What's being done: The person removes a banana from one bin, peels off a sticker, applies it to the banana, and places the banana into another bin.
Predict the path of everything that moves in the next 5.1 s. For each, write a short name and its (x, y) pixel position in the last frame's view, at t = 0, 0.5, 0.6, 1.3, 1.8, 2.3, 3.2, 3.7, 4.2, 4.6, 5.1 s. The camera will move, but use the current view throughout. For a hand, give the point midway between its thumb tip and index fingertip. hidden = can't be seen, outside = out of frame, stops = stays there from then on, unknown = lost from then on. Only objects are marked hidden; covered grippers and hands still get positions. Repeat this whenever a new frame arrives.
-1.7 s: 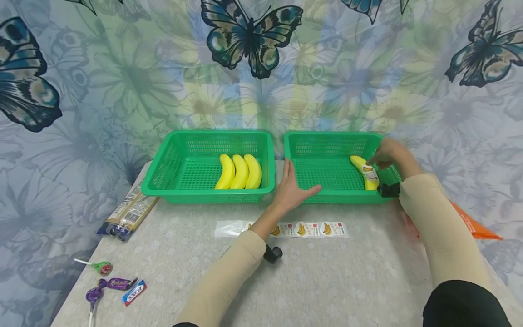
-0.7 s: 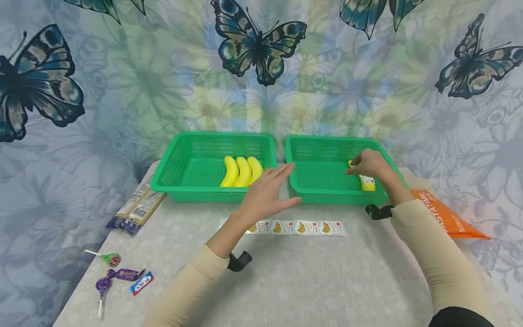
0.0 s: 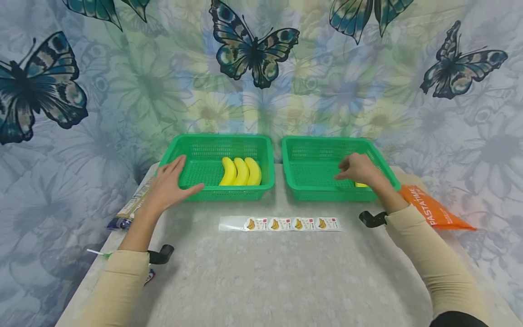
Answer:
left hand: (188, 169) (167, 170) stops
right hand: (330, 173) (327, 178) (325, 179) (295, 175) (264, 160) (246, 153) (223, 151) (222, 158) (223, 166) (219, 171) (215, 174)

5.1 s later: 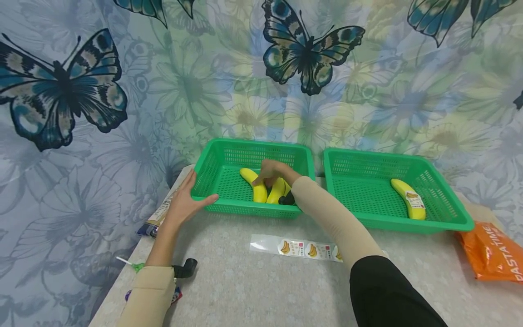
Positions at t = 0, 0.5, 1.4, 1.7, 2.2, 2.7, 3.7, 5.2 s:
yellow banana: (257, 184) (258, 184) (271, 173) (277, 171) (294, 178) (315, 220) (337, 292) (339, 294)
right hand: (249, 184) (251, 182) (264, 168) (271, 167) (285, 174) (306, 214) (327, 276) (328, 280)

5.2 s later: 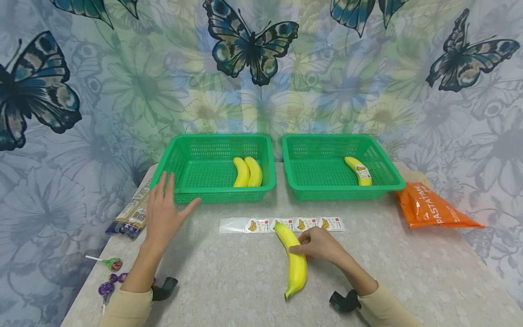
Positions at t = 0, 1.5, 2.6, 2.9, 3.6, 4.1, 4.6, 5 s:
left hand: (180, 187) (242, 236) stops
right hand: (286, 249) (288, 254) (256, 219) (246, 213) (244, 222) (245, 223) (244, 221) (244, 219)

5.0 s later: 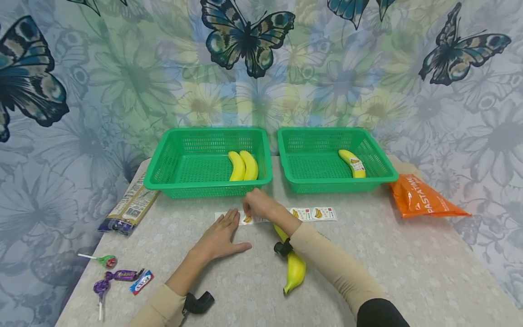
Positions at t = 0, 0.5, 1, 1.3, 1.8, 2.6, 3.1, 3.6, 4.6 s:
white sticker with banana picture: (250, 218) (252, 216) (261, 212) (266, 213) (275, 212) (286, 221) (292, 230) (297, 247) (296, 248)
left hand: (238, 229) (238, 228) (238, 227) (238, 227) (245, 227) (280, 245) (280, 247) unknown
right hand: (241, 213) (243, 213) (251, 207) (257, 204) (267, 204) (281, 212) (288, 223) (292, 239) (291, 241)

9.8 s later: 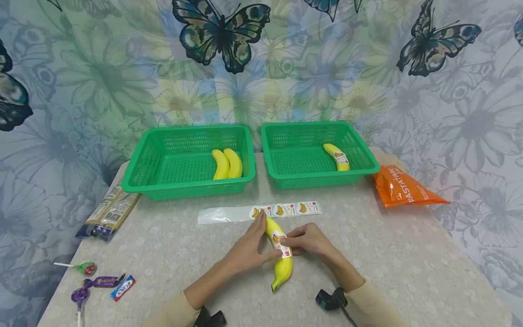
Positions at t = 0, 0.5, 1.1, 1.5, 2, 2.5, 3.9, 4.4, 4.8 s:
yellow banana: (283, 252) (283, 252) (282, 251) (283, 252) (283, 252) (285, 249) (340, 168) (331, 141) (326, 144)
white sticker with banana picture: (282, 245) (282, 247) (282, 247) (282, 247) (281, 247) (283, 245) (339, 164) (330, 136) (325, 141)
left hand: (267, 230) (274, 189) (274, 156) stops
right hand: (275, 241) (276, 241) (276, 241) (276, 241) (276, 244) (278, 240) (333, 159) (324, 134) (319, 139)

